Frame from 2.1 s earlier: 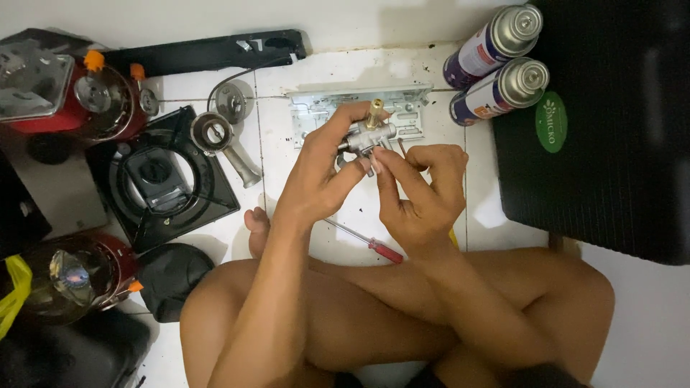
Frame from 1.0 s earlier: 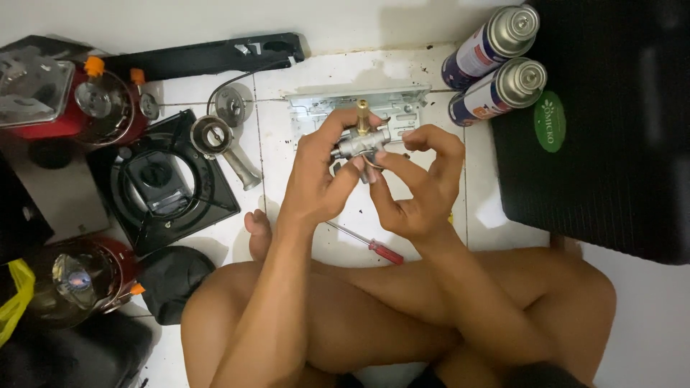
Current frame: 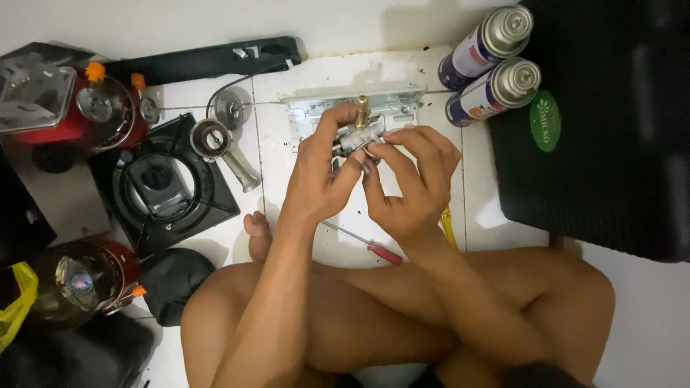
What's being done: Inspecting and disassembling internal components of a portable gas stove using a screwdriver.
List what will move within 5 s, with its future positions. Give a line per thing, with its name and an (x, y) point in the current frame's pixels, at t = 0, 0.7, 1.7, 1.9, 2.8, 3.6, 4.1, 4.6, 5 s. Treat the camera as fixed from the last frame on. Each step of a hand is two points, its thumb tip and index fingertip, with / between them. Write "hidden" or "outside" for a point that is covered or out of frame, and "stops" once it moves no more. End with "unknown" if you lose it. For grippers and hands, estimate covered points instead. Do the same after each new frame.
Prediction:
metal gas valve assembly with brass stem and copper tube: (361, 137) (360, 140) (360, 139) (360, 139) (359, 140) (357, 139) (360, 138) (300, 109) (294, 110)
red-handled screwdriver: (365, 242) (365, 242) (365, 242) (365, 242) (365, 242) (365, 242) (365, 242) (365, 242) (352, 232)
left hand: (357, 154)/(362, 114) (361, 156)/(361, 108) (363, 148)/(371, 115) (361, 149)/(374, 116) (358, 148)/(371, 118) (344, 144)/(364, 112) (343, 146)/(362, 113) (288, 118)/(302, 83) (282, 115)/(291, 82)
right hand: (366, 152)/(365, 147) (373, 153)/(363, 150) (379, 149)/(363, 151) (378, 148)/(362, 148) (374, 154)/(361, 149) (374, 177)/(373, 151) (374, 177)/(367, 152) (402, 162)/(404, 147) (374, 240)/(380, 233)

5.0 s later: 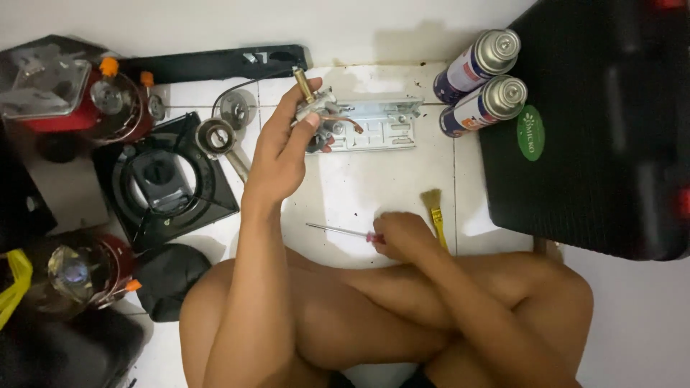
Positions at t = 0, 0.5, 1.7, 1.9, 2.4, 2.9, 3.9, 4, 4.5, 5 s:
metal gas valve assembly with brass stem and copper tube: (316, 111) (326, 111) (336, 116) (336, 117) (335, 118) (377, 156) (373, 147) (374, 148) (373, 139) (388, 142)
red-handled screwdriver: (358, 234) (438, 143) (424, 140) (424, 140) (479, 131) (482, 146) (459, 160) (460, 162) (534, 163) (565, 221)
left hand: (306, 114)/(314, 85) (318, 116)/(328, 86) (331, 120)/(336, 102) (330, 119)/(335, 102) (330, 117)/(340, 102) (376, 157)/(379, 143) (373, 149)/(374, 134) (373, 150)/(374, 135) (367, 141)/(381, 124) (381, 150)/(391, 121)
right hand: (378, 244)/(384, 238) (467, 141)/(467, 139) (447, 136)/(445, 137) (449, 136)/(447, 135) (525, 136)/(512, 130) (533, 146)/(509, 140) (514, 155)/(498, 149) (514, 154)/(499, 149) (592, 180)/(585, 164) (623, 261)/(637, 230)

